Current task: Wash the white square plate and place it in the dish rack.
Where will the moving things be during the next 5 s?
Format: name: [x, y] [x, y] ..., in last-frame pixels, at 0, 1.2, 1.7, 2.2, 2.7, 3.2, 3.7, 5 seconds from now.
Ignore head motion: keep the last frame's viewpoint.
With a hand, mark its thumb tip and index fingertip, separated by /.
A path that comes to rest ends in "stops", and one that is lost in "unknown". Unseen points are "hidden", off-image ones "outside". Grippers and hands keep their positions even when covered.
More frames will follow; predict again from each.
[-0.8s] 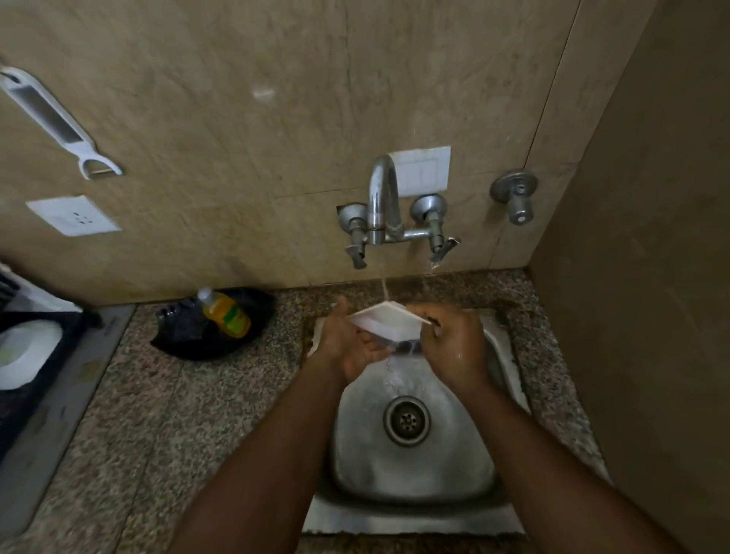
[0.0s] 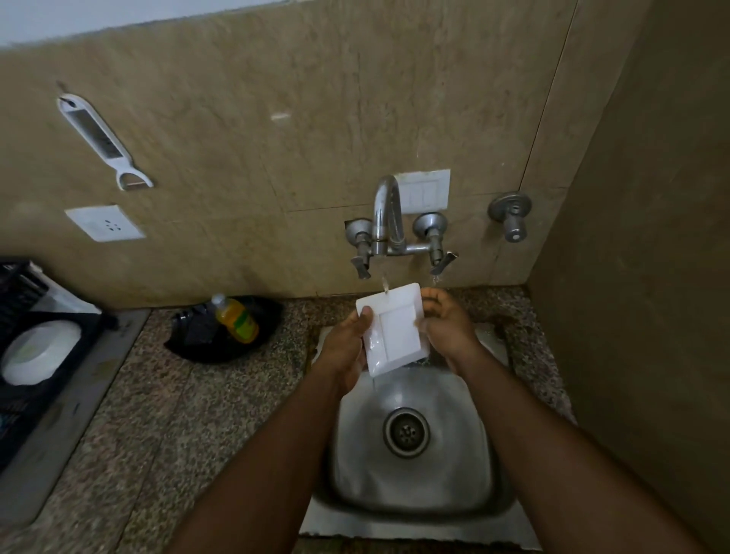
white square plate: [394, 329] [377, 337] [390, 350] [382, 355] [378, 286] [376, 276] [357, 375] outside
left hand: [371, 311]/[380, 310] [364, 314]/[364, 310] [357, 342]/[361, 336] [341, 371]/[341, 322] [323, 297]/[328, 275] [318, 287]/[324, 261] [311, 380]/[319, 375] outside
right hand: [421, 327]/[418, 297] [423, 283]/[444, 240] [414, 356]/[407, 347] [423, 345]/[418, 325] [434, 271]/[438, 253] [438, 255]/[447, 243] [402, 354]/[395, 343] outside

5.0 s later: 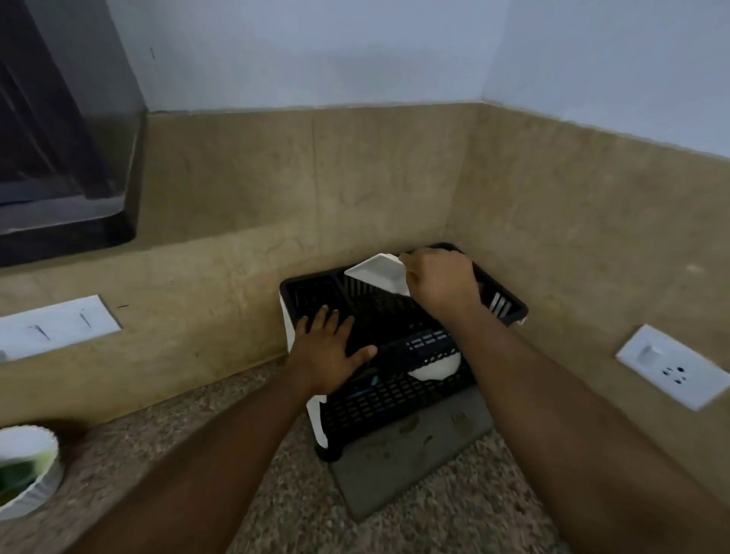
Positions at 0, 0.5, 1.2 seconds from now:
white square plate: [384, 274] [366, 286] [373, 298]
right hand: [415, 277]/[417, 281] [393, 307]/[389, 291] [407, 324]/[399, 287]

